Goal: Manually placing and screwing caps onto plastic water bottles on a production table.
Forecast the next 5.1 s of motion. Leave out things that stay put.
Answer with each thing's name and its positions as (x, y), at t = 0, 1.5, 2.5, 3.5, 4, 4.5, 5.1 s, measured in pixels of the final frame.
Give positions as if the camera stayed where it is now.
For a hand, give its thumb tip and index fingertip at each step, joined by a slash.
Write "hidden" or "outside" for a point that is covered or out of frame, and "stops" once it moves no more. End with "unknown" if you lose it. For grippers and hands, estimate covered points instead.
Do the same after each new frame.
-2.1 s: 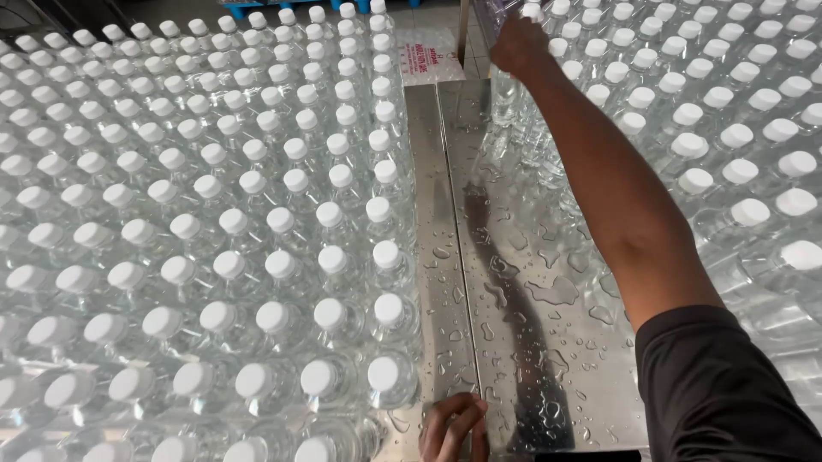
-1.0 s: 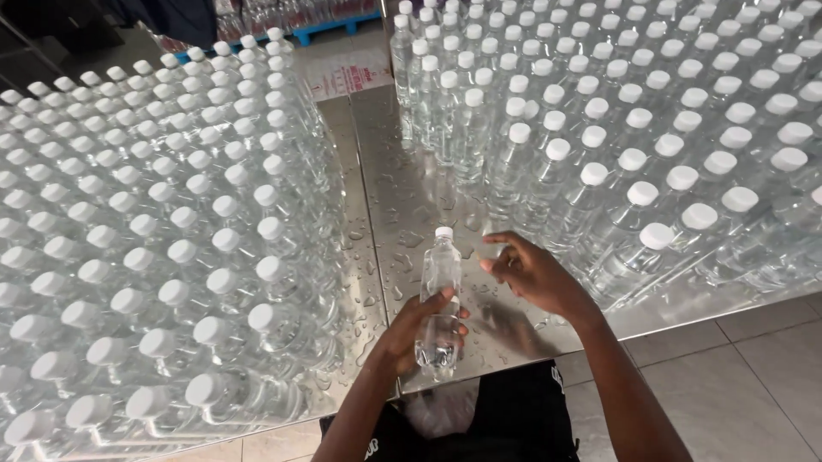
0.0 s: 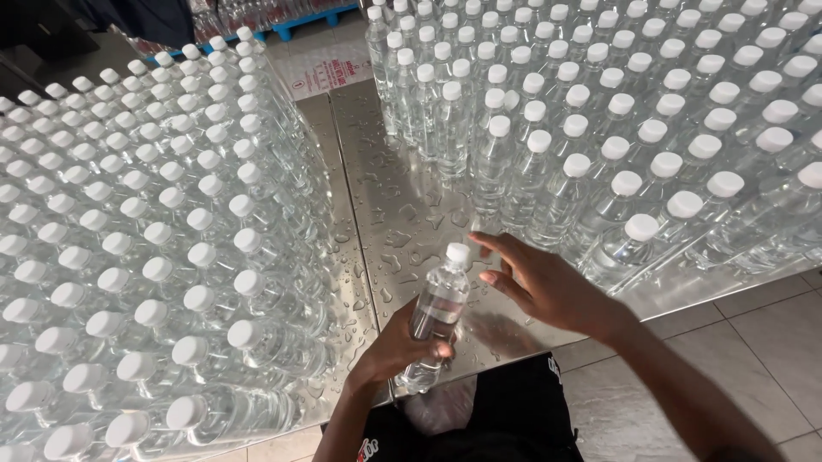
clear water bottle with white cap: (437, 318) (428, 342) (423, 379) (451, 319) (362, 352) (280, 405) (274, 400)
left hand: (451, 348)/(454, 307) (439, 375)/(432, 326) (405, 407)/(452, 388) (446, 338)/(425, 301) (413, 447)/(394, 453) (392, 408)/(394, 398) (383, 378)/(390, 368)
right hand: (489, 283)/(474, 238) (461, 287)/(517, 313) (474, 351)/(471, 318) (481, 259)/(518, 276) (353, 351)/(354, 329) (258, 413)/(251, 384) (304, 210)/(308, 183)

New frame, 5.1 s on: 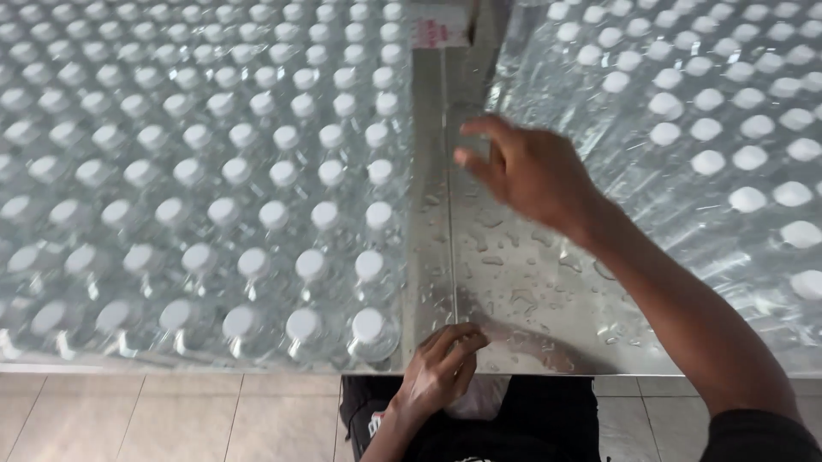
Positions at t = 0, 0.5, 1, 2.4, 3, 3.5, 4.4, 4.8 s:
clear water bottle with white cap: hidden (520, 37) (513, 33) (520, 296) (528, 317) (502, 338) (518, 352) (512, 351)
right hand: (462, 159)/(466, 133) outside (497, 9)/outside (603, 281)/(589, 261) (567, 254)/(560, 245) (571, 275)/(541, 253) (596, 310)/(575, 281) (586, 309)/(568, 280)

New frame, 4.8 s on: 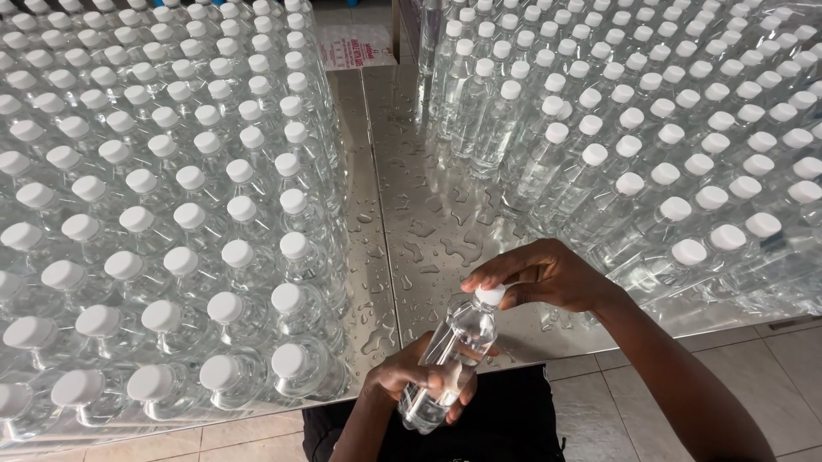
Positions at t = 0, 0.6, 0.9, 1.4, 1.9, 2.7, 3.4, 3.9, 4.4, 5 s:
clear water bottle with white cap: (451, 358) (460, 349) (461, 359) (459, 347) (456, 356) (469, 367) (471, 352) (462, 352) (465, 351) (469, 353)
left hand: (438, 384)/(490, 356) (472, 377)/(491, 340) (448, 376)/(493, 361) (463, 373)/(496, 353) (456, 382)/(487, 355) (465, 398)/(490, 374) (481, 384)/(487, 327) (465, 394)/(486, 347) (466, 395)/(483, 335) (474, 396)/(484, 336)
right hand: (502, 308)/(482, 284) (508, 295)/(497, 277) (517, 304)/(505, 288) (499, 292)/(479, 267) (515, 308)/(491, 286) (531, 328)/(506, 304) (508, 302)/(530, 300) (522, 320)/(498, 293) (518, 324)/(500, 291) (516, 322)/(520, 301)

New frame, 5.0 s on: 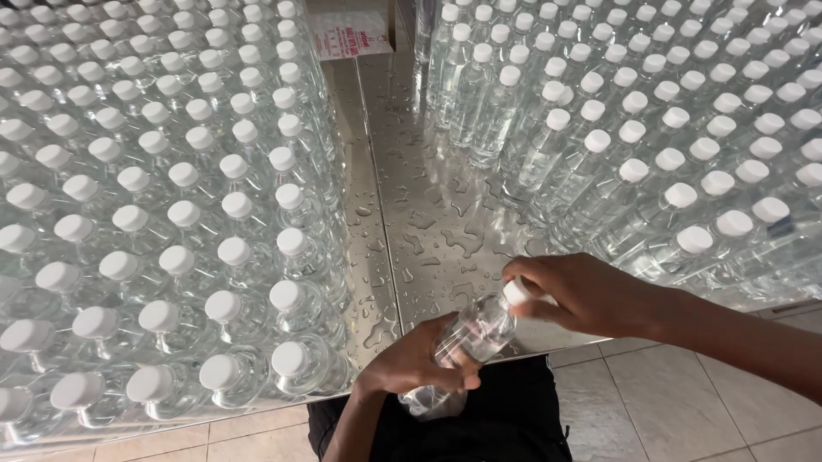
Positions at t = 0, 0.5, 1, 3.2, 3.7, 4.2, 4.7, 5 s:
clear water bottle with white cap: (470, 344) (471, 377) (475, 400) (325, 25) (334, 19) stops
clear water bottle with white cap: hidden hidden hidden hidden hidden (445, 63) (414, 145) (487, 310)
left hand: (475, 387)/(484, 327) (453, 412)/(509, 390) (447, 425)/(521, 397) unknown
right hand: (517, 312)/(520, 290) (529, 354)/(530, 320) (530, 370)/(525, 350) outside outside (438, 29)/(459, 24) (410, 111)/(410, 98) (459, 242)/(453, 237)

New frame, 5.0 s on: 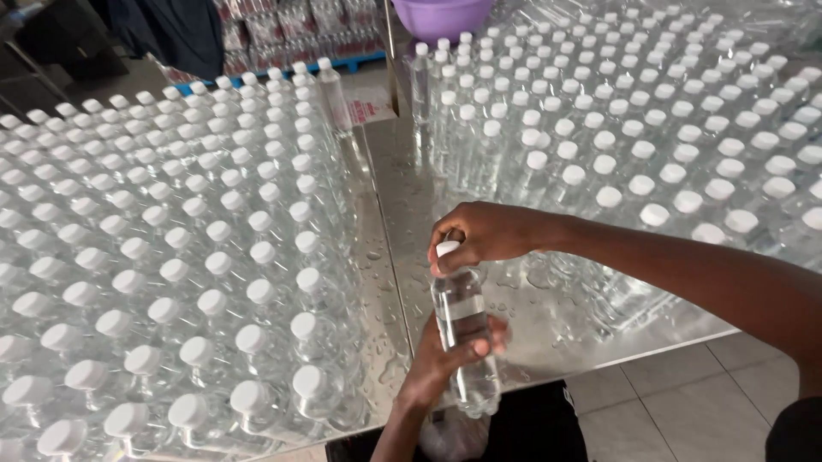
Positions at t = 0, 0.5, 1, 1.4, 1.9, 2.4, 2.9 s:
clear water bottle with white cap: (464, 331) (472, 356) (458, 360) (471, 359) (467, 378) (478, 414) (499, 437)
left hand: (487, 344)/(493, 312) (496, 384)/(495, 333) (488, 386)/(475, 330) (487, 387)/(464, 318) (496, 409)/(480, 337) (456, 461)/(512, 411) outside/(532, 407)
right hand: (434, 271)/(433, 268) (501, 307)/(502, 296) (509, 318)/(482, 292) (490, 297)/(548, 304) (504, 329)/(521, 325) (528, 407)/(512, 362) (540, 438)/(537, 398)

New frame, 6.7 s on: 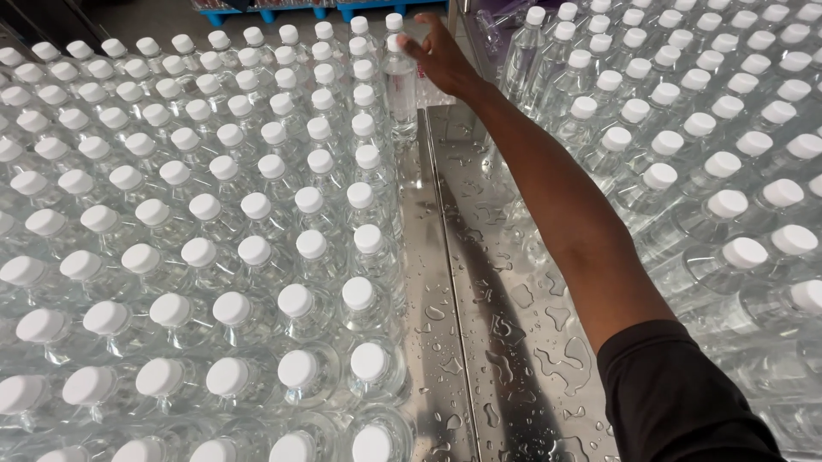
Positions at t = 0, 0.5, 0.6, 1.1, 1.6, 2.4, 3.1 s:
clear water bottle with white cap: (523, 59) (513, 95) (510, 103) (497, 151) outside outside outside

